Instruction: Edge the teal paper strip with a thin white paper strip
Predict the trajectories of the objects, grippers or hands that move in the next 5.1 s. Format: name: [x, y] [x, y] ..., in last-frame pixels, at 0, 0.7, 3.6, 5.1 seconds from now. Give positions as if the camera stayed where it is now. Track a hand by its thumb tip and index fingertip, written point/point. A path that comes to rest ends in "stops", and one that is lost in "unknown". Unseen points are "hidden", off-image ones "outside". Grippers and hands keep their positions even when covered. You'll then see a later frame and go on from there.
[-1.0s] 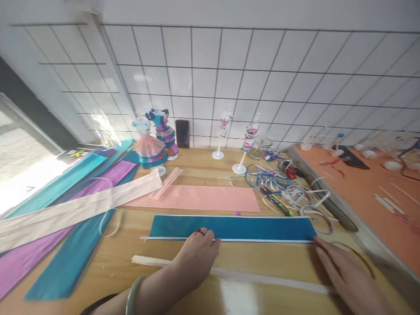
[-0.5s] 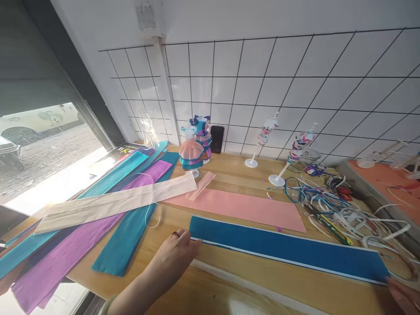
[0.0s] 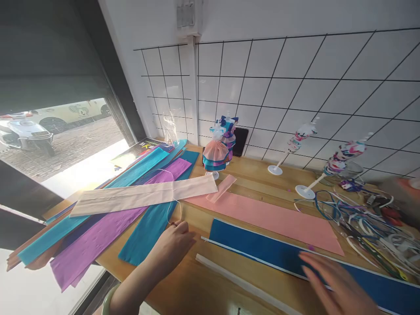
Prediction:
thin white paper strip: [262, 294] [262, 294] [262, 294] outside
narrow white tape backing: [283, 270] [278, 269] outside outside
left hand: [195, 238]/[197, 240] [197, 235]/[199, 239] [240, 266]/[234, 277] [232, 271]/[234, 277]
right hand: [296, 276]/[286, 256] [215, 243]/[211, 252] outside [260, 283]/[259, 296]

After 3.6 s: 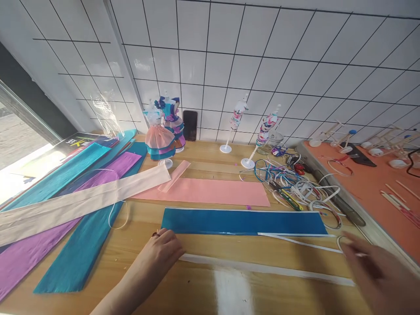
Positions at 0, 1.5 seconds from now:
left hand: [184, 248]/[181, 260] [177, 256]/[179, 260]
right hand: [321, 253]/[319, 240] [204, 255]/[203, 267]

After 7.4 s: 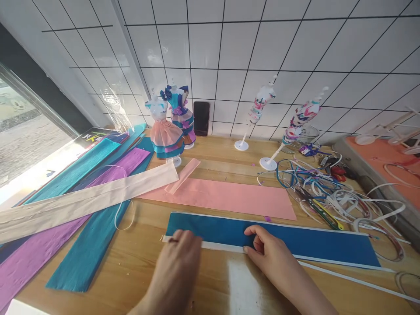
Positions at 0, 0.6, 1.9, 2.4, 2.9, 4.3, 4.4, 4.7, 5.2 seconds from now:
thin white paper strip: [240, 249] [251, 253] [274, 268] [254, 286] [263, 275] [278, 269] [281, 269] [278, 265] [273, 258]
narrow white tape backing: [354, 280] [354, 280] [354, 280] [354, 280] [361, 278] [335, 246] stops
left hand: [193, 252]/[197, 258] [243, 276]/[239, 262] [246, 263]/[248, 263] [249, 252]/[252, 256] [247, 252]/[254, 255] [248, 254]/[254, 251] [249, 255]/[254, 248] stops

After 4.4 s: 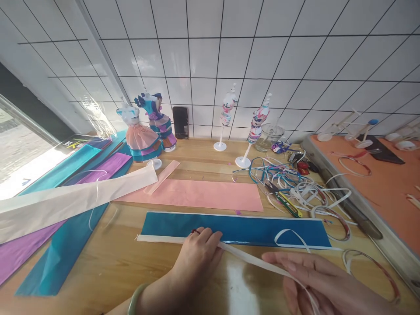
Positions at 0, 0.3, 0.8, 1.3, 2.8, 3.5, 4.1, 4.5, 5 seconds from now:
thin white paper strip: [240, 255] [240, 252] [238, 247] [240, 245] [242, 244] [219, 242] [224, 242] stops
narrow white tape backing: [290, 231] [290, 231] [290, 231] [290, 231] [290, 231] [290, 231] [283, 230] [312, 229] [347, 258]
left hand: [216, 246]/[222, 239] [219, 248]/[223, 236] [218, 248]/[222, 238] [230, 273]/[233, 238] [235, 281]/[231, 244] [261, 283]/[251, 253] [277, 278]/[270, 249] [277, 277]/[269, 253] [273, 258]/[270, 250]
right hand: [282, 255]/[266, 259] [277, 257]/[283, 280] [276, 252]/[284, 267] [272, 245]/[283, 261] [272, 245]/[283, 257] [273, 243]/[282, 255] [275, 236]/[277, 245] [308, 241]/[310, 254] [366, 262]/[363, 273]

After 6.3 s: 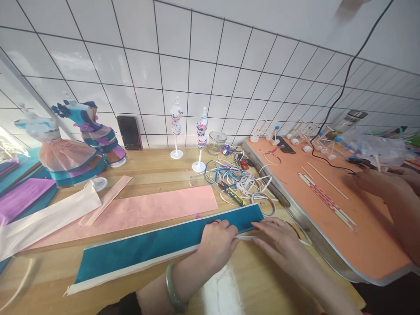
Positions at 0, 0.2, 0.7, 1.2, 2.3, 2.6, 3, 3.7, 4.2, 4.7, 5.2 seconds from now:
narrow white tape backing: [299, 229] [299, 229] hidden hidden hidden [270, 224] [271, 224] [282, 224] [291, 232] stops
left hand: [237, 240]/[235, 239] [237, 240]/[235, 238] [236, 241]/[235, 235] [233, 242]/[233, 242] [245, 246]/[240, 241] [265, 247]/[258, 232] [267, 247]/[261, 229] [274, 252]/[264, 227] [276, 252]/[263, 229] [253, 256]/[245, 239] [200, 288]/[195, 241]
right hand: [258, 239]/[252, 227] [259, 236]/[255, 237] [263, 226]/[266, 236] [262, 224]/[268, 236] [265, 225]/[272, 236] [269, 227]/[273, 230] [279, 227]/[281, 234] [290, 228]/[288, 232] [273, 243]/[265, 225] stops

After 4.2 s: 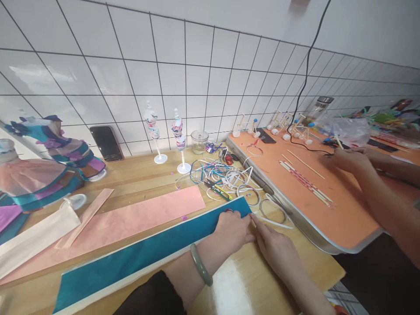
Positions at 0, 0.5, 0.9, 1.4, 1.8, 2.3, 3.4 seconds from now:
teal paper strip with white edges: [171, 242] [171, 242] [171, 242] [171, 242] [171, 242] [171, 242] [164, 249]
thin white paper strip: [173, 256] [173, 256] [173, 256] [173, 256] [173, 256] [173, 256] [167, 265]
left hand: [261, 241]/[248, 220] [240, 249]/[232, 234] [188, 291]/[182, 245] outside/[86, 303] outside outside outside

